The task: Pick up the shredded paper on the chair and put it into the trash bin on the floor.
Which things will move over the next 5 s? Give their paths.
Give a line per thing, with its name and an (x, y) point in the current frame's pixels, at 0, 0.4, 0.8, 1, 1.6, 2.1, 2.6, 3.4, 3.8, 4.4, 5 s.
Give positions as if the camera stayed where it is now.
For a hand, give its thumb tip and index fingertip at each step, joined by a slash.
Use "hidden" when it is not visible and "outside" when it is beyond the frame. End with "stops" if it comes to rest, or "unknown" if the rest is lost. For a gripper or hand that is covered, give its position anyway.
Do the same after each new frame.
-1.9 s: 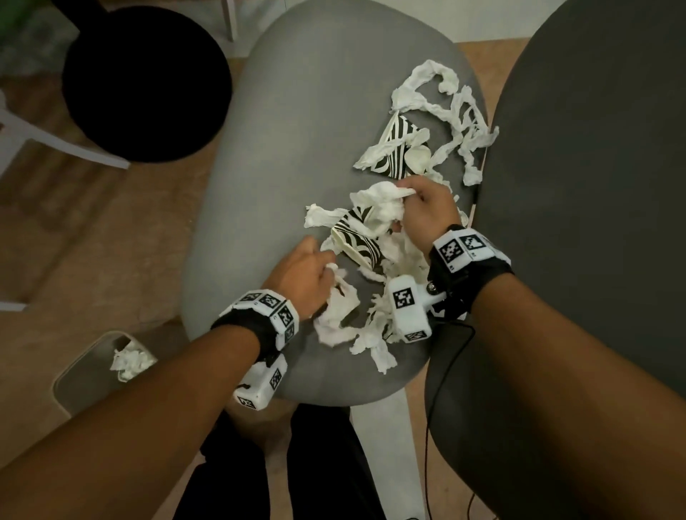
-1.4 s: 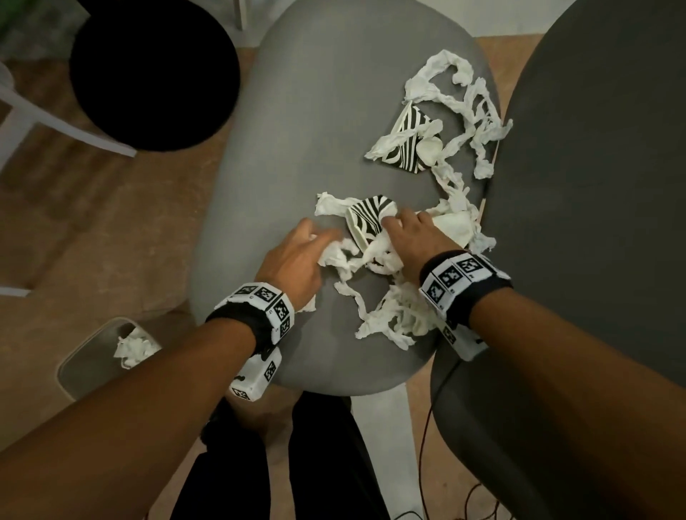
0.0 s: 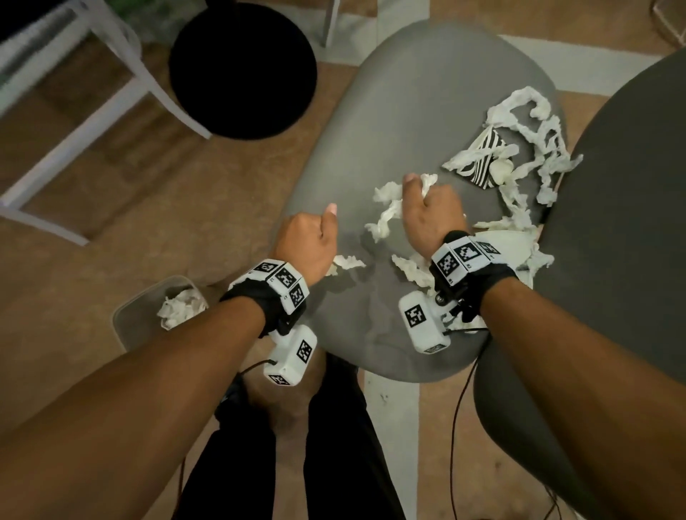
flattened white paper cup: (508, 247) (508, 247) (508, 247) (508, 247) (508, 247) (497, 246) (485, 245) (366, 206) (189, 278) (159, 327) hidden
bunch of shredded white paper: (391, 206) (263, 259) (169, 320) (163, 328) (173, 318) (183, 308) (183, 308) (183, 308) hidden hidden hidden
crumpled white paper strip: (343, 263) (224, 285) (117, 327) (132, 333) hidden hidden hidden hidden hidden hidden hidden
wad of white paper shreds: (451, 300) (451, 300) (451, 300) (451, 300) (451, 300) (451, 300) (415, 289) (310, 231) (118, 293) (129, 319) hidden
left hand: (331, 205)/(314, 248) (192, 257)/(205, 259) (124, 334)/(116, 336) (138, 349)/(131, 332) (171, 290)/(178, 285) (443, 297)/(454, 277) (402, 291)/(421, 269) (311, 240)/(311, 264) (116, 294)/(139, 303) (136, 338)/(140, 314) (283, 226)/(293, 223)
right hand: (412, 171)/(421, 218) (250, 226)/(248, 246) (138, 305)/(162, 305) (142, 339)/(162, 302) (214, 290)/(200, 288) (494, 248)/(482, 242) (493, 254)/(532, 228) (362, 200)/(378, 169) (184, 273)/(189, 251) (177, 319)/(178, 301) (337, 234)/(321, 230)

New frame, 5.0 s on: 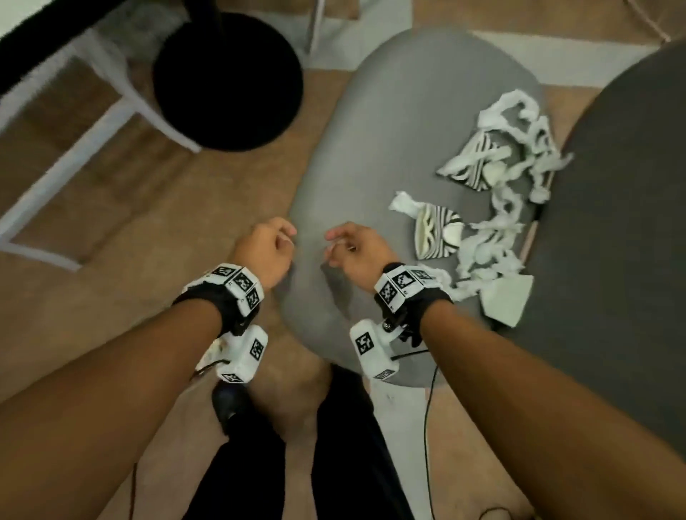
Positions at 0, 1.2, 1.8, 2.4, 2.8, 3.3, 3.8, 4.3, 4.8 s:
zebra-striped paper cup: (438, 232) (397, 238) (361, 243) (185, 354) (171, 364) stops
zebra-striped paper cup: (479, 163) (460, 155) (418, 190) (192, 320) (174, 329) stops
long twisted paper strip: (488, 241) (488, 241) (488, 241) (488, 241) (488, 241) (488, 241) (448, 244) (436, 238) (431, 246)
looped white paper strips: (531, 131) (531, 131) (531, 131) (531, 131) (531, 131) (531, 131) (531, 131) (512, 109) (478, 159)
left hand: (285, 244)/(295, 239) (407, 270)/(393, 207) (378, 274)/(349, 217) (191, 372)/(160, 359) (168, 379)/(138, 369) (191, 295)/(190, 276) (468, 292)/(464, 237) (406, 253)/(437, 223) (422, 234)/(399, 247)
right hand: (340, 248)/(324, 246) (496, 170)/(495, 133) (446, 201)/(440, 185) (190, 331)/(186, 316) (184, 348)/(173, 337) (215, 280)/(205, 278) (501, 203)/(488, 198) (500, 148)/(533, 113) (505, 140)/(502, 162)

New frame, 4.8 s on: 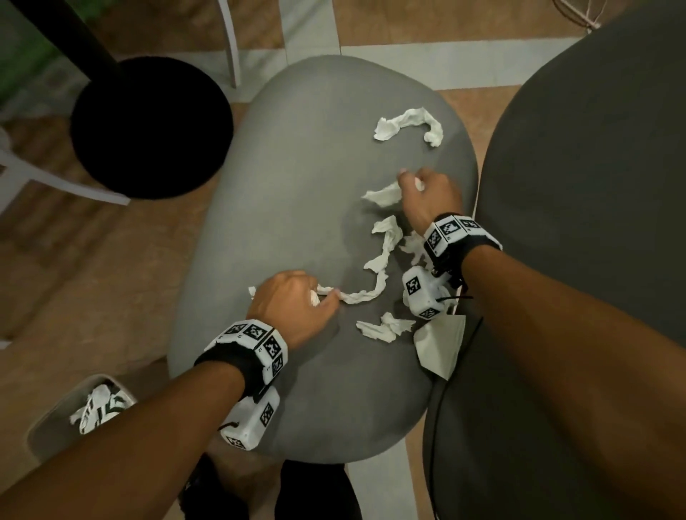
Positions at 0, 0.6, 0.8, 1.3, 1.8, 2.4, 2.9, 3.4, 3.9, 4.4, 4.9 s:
flattened white paper cup: (441, 343) (441, 343) (441, 343) (441, 343) (441, 343) (441, 343) (441, 343) (441, 343) (441, 343) (441, 343) (413, 322)
long twisted paper strip: (354, 294) (348, 296) (349, 296) (189, 380) (88, 436) (3, 484) hidden hidden hidden hidden hidden
looped white paper strips: (394, 191) (391, 159) (396, 173) (328, 309) (109, 458) (98, 439) hidden hidden hidden hidden hidden
white plastic spoon with paper scraps: (419, 292) (419, 292) (419, 292) (419, 292) (419, 292) (419, 292) (419, 292) (429, 276) (419, 270) (440, 253) (444, 251)
small curled paper scrap: hidden hidden hidden (380, 239) (380, 239) (380, 239) (380, 239) (380, 239) (381, 233) (399, 290) (397, 296)
small crumpled paper scrap: (384, 328) (384, 328) (384, 328) (384, 328) (384, 328) (384, 328) (384, 328) (400, 325) hidden hidden hidden
left hand: (328, 290)/(305, 309) (311, 309)/(330, 269) (326, 296)/(317, 297) (192, 337)/(205, 347) (31, 446)/(60, 448) (51, 463)/(60, 446) (208, 290)/(222, 284) (386, 346)/(400, 336) (367, 278)/(373, 248) (421, 339)/(404, 321) (403, 341)/(400, 315)
right hand: (409, 172)/(415, 194) (408, 171)/(399, 147) (415, 160)/(407, 175) (288, 250)/(286, 274) (69, 413)/(74, 435) (81, 440)/(88, 424) (250, 304)/(235, 308) (440, 270)/(455, 243) (423, 254)/(444, 250) (448, 242)/(447, 252) (448, 244)/(447, 247)

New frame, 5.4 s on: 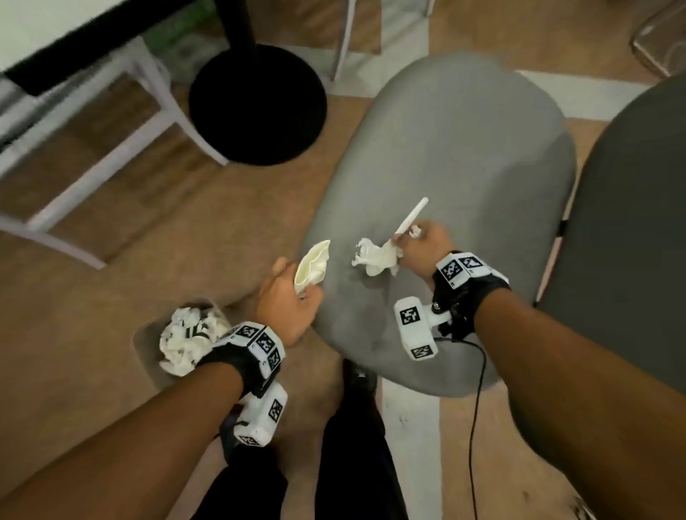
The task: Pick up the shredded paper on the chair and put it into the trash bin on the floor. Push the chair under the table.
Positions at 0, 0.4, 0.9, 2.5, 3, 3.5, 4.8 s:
grey padded chair: (482, 225) (482, 225) (482, 225) (482, 225) (482, 225) (482, 225) (507, 200)
flattened white paper cup: (312, 266) (146, 362) hidden hidden hidden hidden hidden
white plastic spoon with paper scraps: (388, 244) (160, 332) hidden hidden hidden hidden hidden
left hand: (310, 291)/(309, 284) (165, 376)/(154, 361) (190, 364)/(182, 338) unknown
right hand: (393, 242)/(394, 245) (183, 316)/(184, 316) (201, 336)/(202, 338) outside unknown

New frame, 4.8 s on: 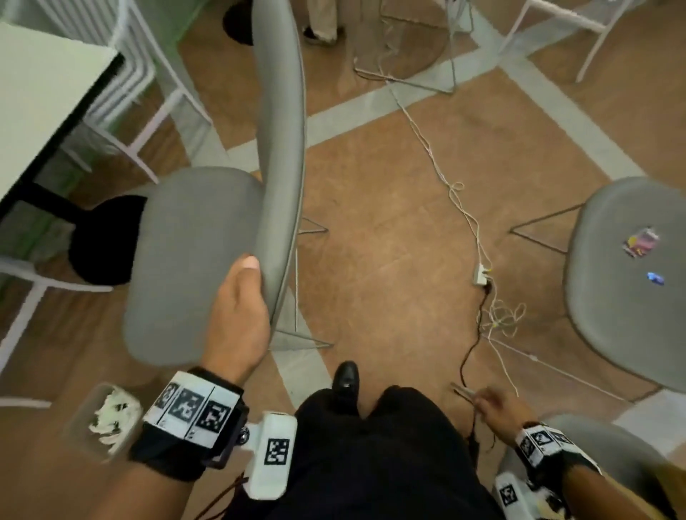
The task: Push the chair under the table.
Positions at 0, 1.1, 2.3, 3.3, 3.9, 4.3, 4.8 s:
grey padded chair: (230, 236) (228, 227) (233, 249) (172, 225) (132, 208) (114, 204) (116, 204)
left hand: (248, 260)/(274, 259) (270, 157)/(278, 221) (213, 265)/(229, 293) (44, 209)/(63, 238) outside outside outside
right hand: (480, 409)/(478, 413) (263, 58)/(284, 72) (283, 97)/(305, 102) (155, 58)/(191, 68) (74, 35)/(113, 38) (30, 22)/(76, 31) (21, 13)/(65, 25)

